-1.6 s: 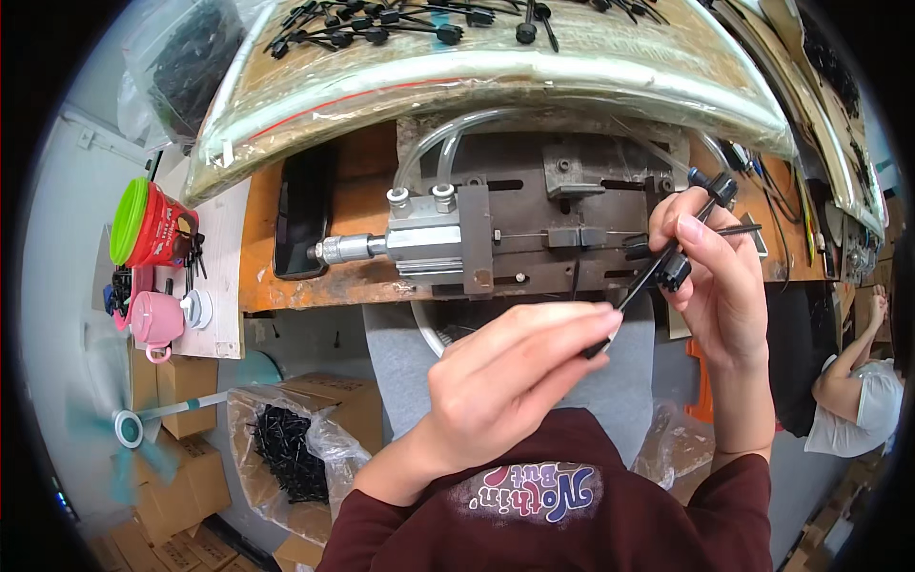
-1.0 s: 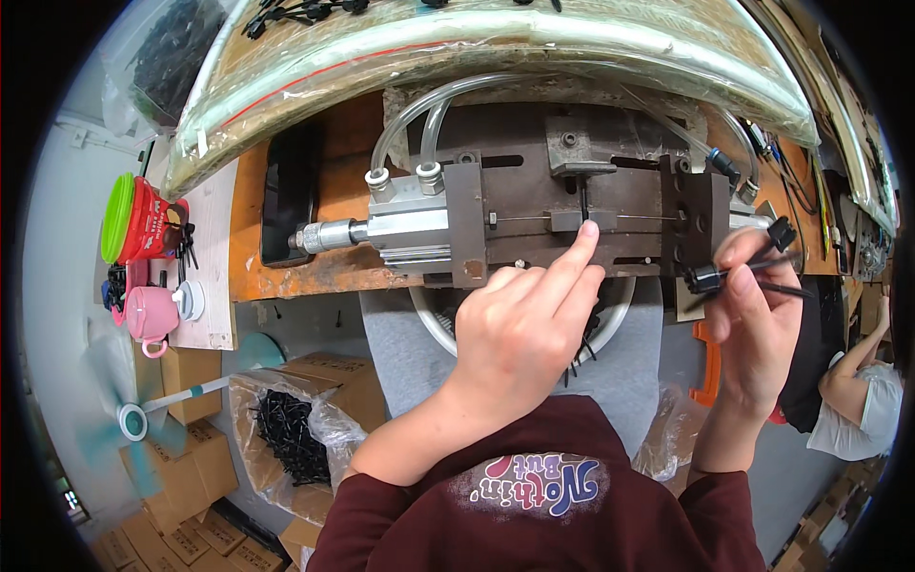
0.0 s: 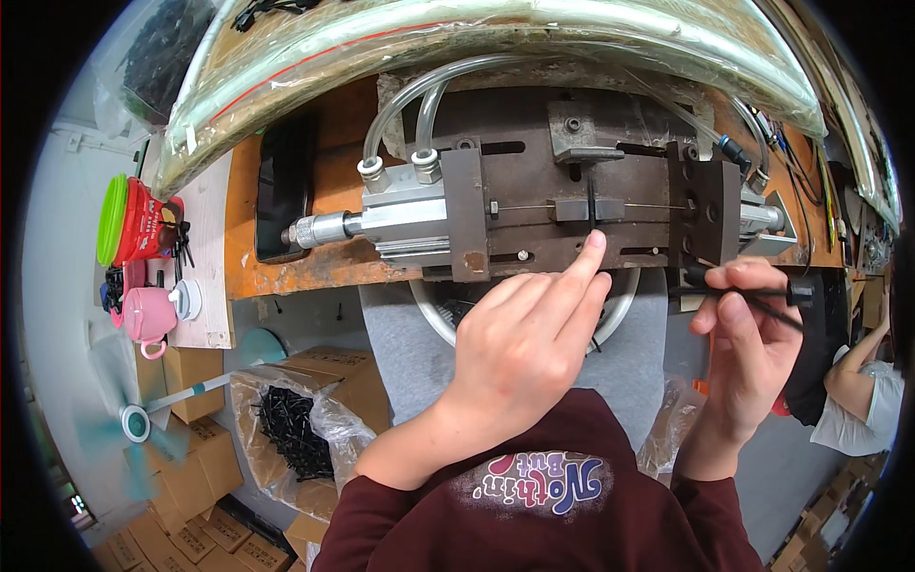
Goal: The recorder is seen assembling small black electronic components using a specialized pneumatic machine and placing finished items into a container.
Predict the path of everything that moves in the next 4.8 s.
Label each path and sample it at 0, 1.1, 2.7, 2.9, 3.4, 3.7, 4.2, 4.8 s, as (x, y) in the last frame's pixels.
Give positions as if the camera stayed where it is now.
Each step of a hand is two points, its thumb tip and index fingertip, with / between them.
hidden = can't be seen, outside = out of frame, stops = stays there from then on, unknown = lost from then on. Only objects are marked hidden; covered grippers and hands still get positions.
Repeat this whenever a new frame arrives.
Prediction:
black plastic stem with knob: hidden (764, 300) (593, 200) (596, 200) (590, 201) (595, 206) hidden hidden
left hand: (584, 310)/(596, 279) (584, 309)/(592, 277) (594, 294)/(596, 270) (595, 294)/(597, 270) (591, 293)/(594, 272) (597, 303)/(599, 280) (597, 398)/(599, 369) (620, 395)/(626, 345)
right hand: (723, 303)/(731, 259) (738, 294)/(746, 264) outside outside outside outside outside unknown

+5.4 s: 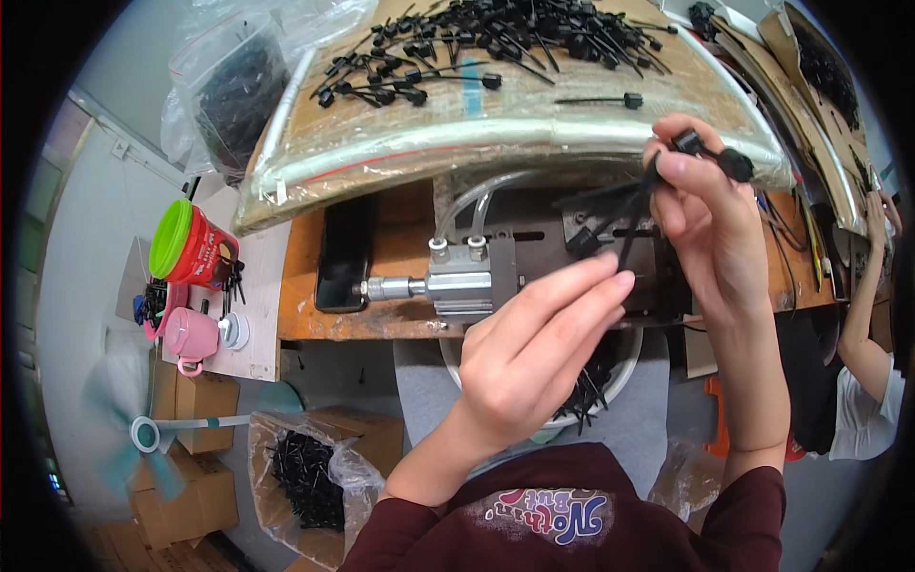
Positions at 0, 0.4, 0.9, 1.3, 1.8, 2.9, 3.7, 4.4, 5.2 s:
bunch of black plastic stems: (658, 183) (713, 257) (705, 299) (682, 341) (717, 304) (694, 351) (654, 384) hidden hidden
black plastic stem with knob: hidden hidden hidden hidden hidden hidden hidden (690, 386) (640, 379)
left hand: (610, 311)/(620, 265) (597, 375)/(605, 343) (589, 351)/(594, 327) (618, 402)/(624, 335) (589, 358)/(595, 332) (588, 359)/(597, 333) (634, 405)/(633, 364) (580, 358)/(598, 330) (626, 397)/(644, 354)
right hand: (669, 153)/(646, 118) (750, 246)/(730, 208) (760, 287)/(742, 252) (728, 320)/(708, 280) (742, 310)/(732, 272) (678, 365)/(696, 320) (622, 396)/(634, 370) (680, 355)/(682, 321) (632, 300)/(623, 239)

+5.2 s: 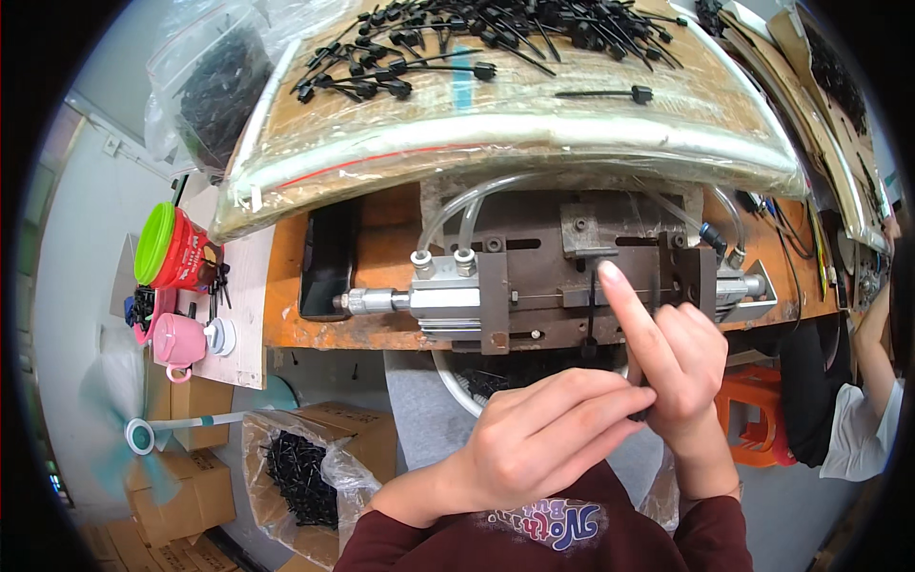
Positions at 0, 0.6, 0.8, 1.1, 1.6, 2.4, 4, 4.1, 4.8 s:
black plastic stem with knob: (639, 412) (593, 301) (598, 298) (593, 296) hidden hidden hidden hidden hidden
black plastic stem with knob: (609, 94) (621, 102) (685, 153) (652, 285) (592, 298) hidden hidden hidden hidden
left hand: (623, 426)/(645, 387) (591, 372)/(593, 349) (592, 368)/(596, 345) (584, 369)/(591, 345) (551, 456)/(559, 438) (560, 453)/(578, 407) (546, 426)/(572, 382) (551, 396)/(566, 352) (509, 402)/(501, 368)
right hand: (634, 321)/(629, 258) (658, 119)/(641, 101) (693, 215)/(693, 172) (655, 350)/(665, 309) (606, 371)/(601, 347) (515, 38)/outside (578, 404)/(569, 383) (569, 388)/(565, 363) (557, 456)/(552, 442)

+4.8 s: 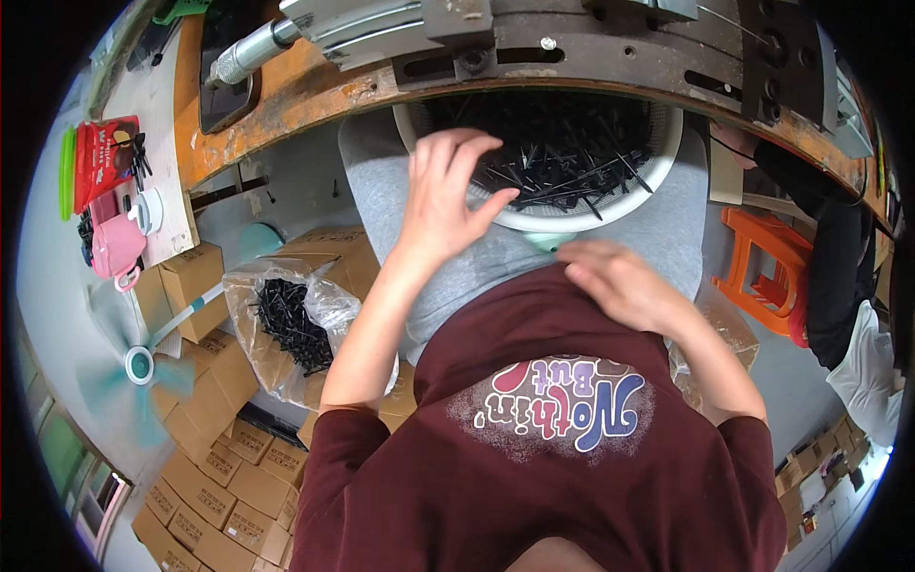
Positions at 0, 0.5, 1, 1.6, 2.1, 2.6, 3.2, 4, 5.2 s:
left hand: (508, 188)/(494, 140) (508, 221)/(514, 203) (536, 244)/(529, 199) (533, 238)/(535, 219) (520, 241)/(519, 239) (535, 177)/(513, 125) (555, 221)/(569, 183) (582, 243)/(623, 212) (649, 173)/(683, 103)
right hand: (576, 266)/(569, 246) (534, 259)/(542, 217) (538, 260)/(538, 216) (563, 255)/(577, 215) (555, 243)/(553, 222) (569, 220)/(563, 213) (567, 268)/(561, 248) unknown

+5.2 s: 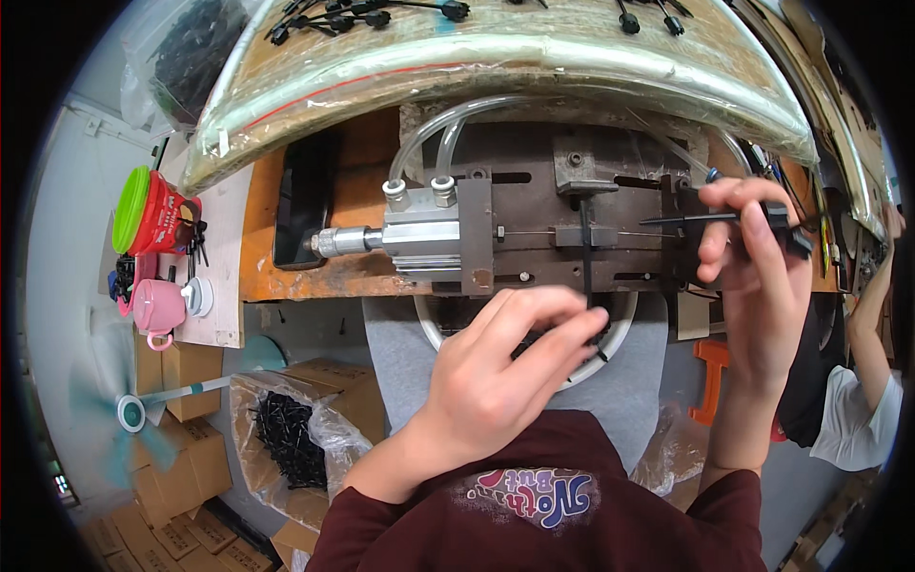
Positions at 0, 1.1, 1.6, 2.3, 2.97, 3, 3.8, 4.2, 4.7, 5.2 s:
bunch of black plastic stems: (743, 222) (660, 382) (764, 369) hidden hidden hidden hidden hidden hidden hidden
black plastic stem with knob: hidden (626, 290) (587, 240) hidden hidden hidden hidden hidden hidden hidden
black plastic stem with knob: hidden hidden hidden (614, 274) (587, 239) (587, 239) hidden hidden hidden hidden
black plastic stem with knob: hidden hidden hidden (718, 333) (675, 319) (673, 307) (588, 241) (588, 241) hidden hidden
left hand: (577, 354)/(591, 316) (597, 367)/(617, 323) (579, 321)/(591, 288) (597, 369)/(622, 322) (579, 318)/(587, 289) (579, 318)/(587, 289) (576, 417)/(577, 382) (577, 409)/(579, 383) (571, 412)/(566, 398) (561, 408)/(558, 396)
right hand: (751, 208)/(725, 188) (638, 322)/(647, 274) (741, 334)/(713, 292) (724, 344)/(686, 263) (636, 370)/(676, 333) (631, 366)/(664, 332) (590, 317)/(596, 295) (591, 320)/(598, 298) outside outside

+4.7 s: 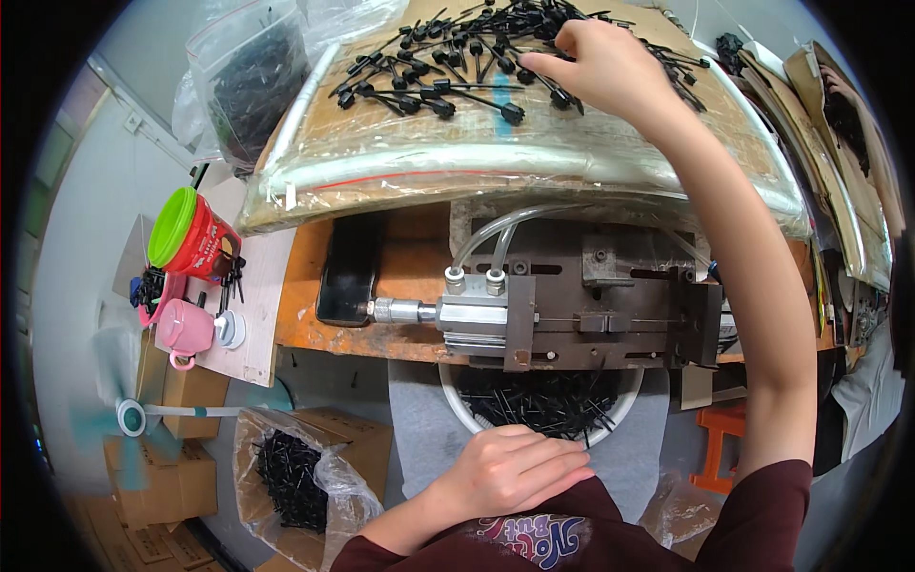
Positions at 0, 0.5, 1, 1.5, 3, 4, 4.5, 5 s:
bunch of black plastic stems: hidden (574, 123) (599, 122) (604, 115) (697, 395) (678, 399) (649, 403) (671, 411)
black plastic stem with knob: hidden hidden hidden hidden (605, 330) (598, 337) (568, 489) (607, 447)
left hand: (580, 469)/(576, 457) (571, 467)/(569, 457) (574, 472)/(571, 462) (577, 484)/(574, 465) (586, 407)/(601, 381) (586, 387)/(598, 362) (605, 458)/(623, 422) (583, 394)/(593, 370)
right hand: (523, 69)/(571, 63) (524, 86)/(535, 65) (611, 139)/(590, 93) (620, 114)/(621, 102) (694, 368)/(667, 376) (679, 361)/(658, 377) (655, 362)/(626, 393) (691, 375)/(642, 400)

